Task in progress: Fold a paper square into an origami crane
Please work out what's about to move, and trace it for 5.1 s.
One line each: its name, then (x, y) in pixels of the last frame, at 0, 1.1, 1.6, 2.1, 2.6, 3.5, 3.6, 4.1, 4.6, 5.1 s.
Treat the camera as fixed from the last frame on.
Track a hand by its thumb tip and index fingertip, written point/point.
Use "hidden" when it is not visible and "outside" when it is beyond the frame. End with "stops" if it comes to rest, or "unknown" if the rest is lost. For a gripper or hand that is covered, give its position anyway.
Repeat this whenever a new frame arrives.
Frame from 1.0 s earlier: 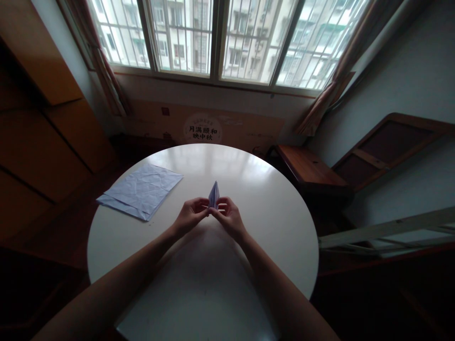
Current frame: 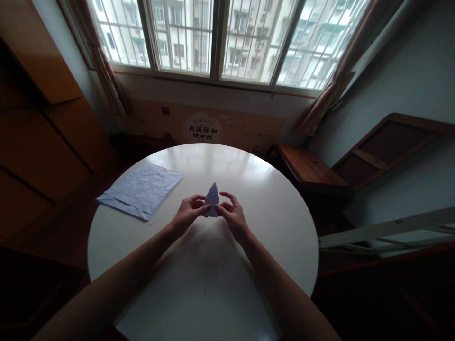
left hand: (212, 206)/(209, 200) (213, 208)/(208, 193) (213, 211)/(210, 207) (213, 212)/(211, 207) (214, 216)/(215, 206) (210, 209)/(209, 202) (209, 208)/(209, 203) (215, 217)/(218, 203) (213, 210)/(211, 195) (211, 203)/(211, 199)
right hand: (216, 206)/(221, 194) (215, 207)/(216, 204) (217, 210)/(215, 209) (215, 210)/(215, 208) (216, 209)/(217, 208) (217, 209)/(216, 204) (217, 209)/(214, 204) (215, 211)/(213, 210) (216, 203)/(218, 213) (211, 209)/(213, 218)

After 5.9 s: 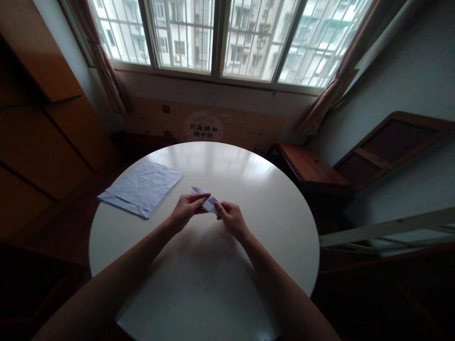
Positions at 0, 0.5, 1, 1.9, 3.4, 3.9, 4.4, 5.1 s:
folded pale blue origami paper: (208, 202) (208, 202) (206, 201) (212, 204) (214, 206) (215, 206) (218, 200) (211, 203)
left hand: (208, 199)/(210, 196) (207, 198)/(208, 195) (210, 203)/(209, 191) (212, 204)/(213, 207) (215, 207)/(214, 213) (215, 207)/(215, 212) (216, 206)/(216, 206) (212, 200)/(207, 187)
right hand: (215, 203)/(217, 216) (215, 202)/(218, 216) (215, 204)/(218, 216) (216, 204)/(216, 204) (214, 206)/(221, 212) (216, 204)/(224, 213) (214, 204)/(220, 209) (216, 203)/(220, 195)

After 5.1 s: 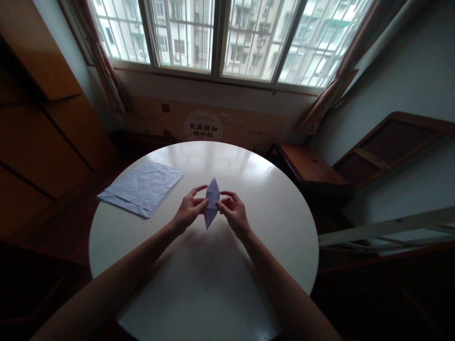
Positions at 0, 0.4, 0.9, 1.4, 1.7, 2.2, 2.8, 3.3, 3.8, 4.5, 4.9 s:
left hand: (212, 200)/(208, 187) (213, 202)/(208, 190) (212, 203)/(204, 201) (213, 205)/(212, 201) (210, 201)/(215, 202) (214, 205)/(215, 193) (215, 209)/(216, 194) (216, 213)/(220, 196) (214, 203)/(217, 197) (213, 205)/(213, 193) (213, 206)/(213, 193)
right hand: (217, 203)/(220, 195) (217, 203)/(219, 198) (216, 205)/(215, 200) (219, 205)/(215, 204) (218, 207)/(216, 208) (215, 202)/(214, 210) (216, 203)/(214, 207) (215, 203)/(215, 210) (214, 204)/(213, 212) stops

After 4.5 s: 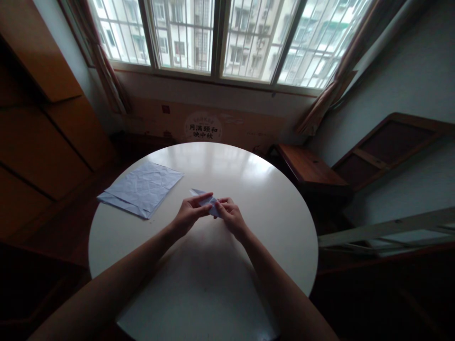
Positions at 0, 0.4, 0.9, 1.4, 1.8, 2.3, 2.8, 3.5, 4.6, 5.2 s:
folded pale blue origami paper: (208, 203) (208, 203) (208, 203) (207, 203) (208, 203) (212, 207) stops
left hand: (212, 206)/(212, 194) (212, 207)/(212, 193) (212, 205)/(212, 192) (212, 206)/(211, 192) (212, 206)/(211, 192) (215, 211)/(207, 183) (215, 207)/(214, 215) (215, 208)/(212, 217) (216, 211)/(217, 217) (214, 206)/(213, 213)
right hand: (216, 203)/(212, 215) (217, 203)/(212, 214) (216, 203)/(213, 216) (217, 203)/(214, 216) (215, 204)/(220, 214) (214, 205)/(218, 208) (217, 202)/(222, 208) (215, 207)/(214, 214) (216, 205)/(224, 219) (213, 209)/(219, 221)

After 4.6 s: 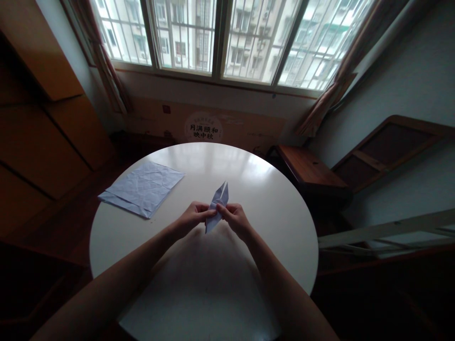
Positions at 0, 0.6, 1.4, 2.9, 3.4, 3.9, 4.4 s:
left hand: (217, 211)/(218, 217) (215, 207)/(214, 213) (215, 206)/(216, 210) (214, 205)/(212, 211) (214, 206)/(216, 205) stops
right hand: (218, 205)/(225, 219) (214, 209)/(220, 221) (213, 210)/(214, 221) (217, 206)/(215, 215) (220, 201)/(216, 209) (219, 202)/(218, 205) (216, 205)/(217, 209)

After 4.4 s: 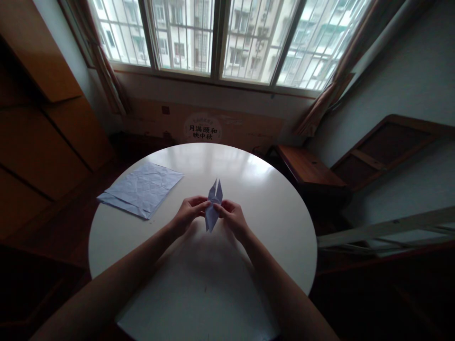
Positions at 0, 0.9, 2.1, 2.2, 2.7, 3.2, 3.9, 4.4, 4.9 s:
folded pale blue origami paper: (213, 206) (211, 211) (198, 228) (199, 227) stops
left hand: (211, 204)/(212, 203) (214, 208)/(215, 205) (215, 211)/(216, 217) (215, 211)/(217, 215) (216, 211)/(217, 214) (214, 209)/(215, 213) (214, 206)/(213, 209) stops

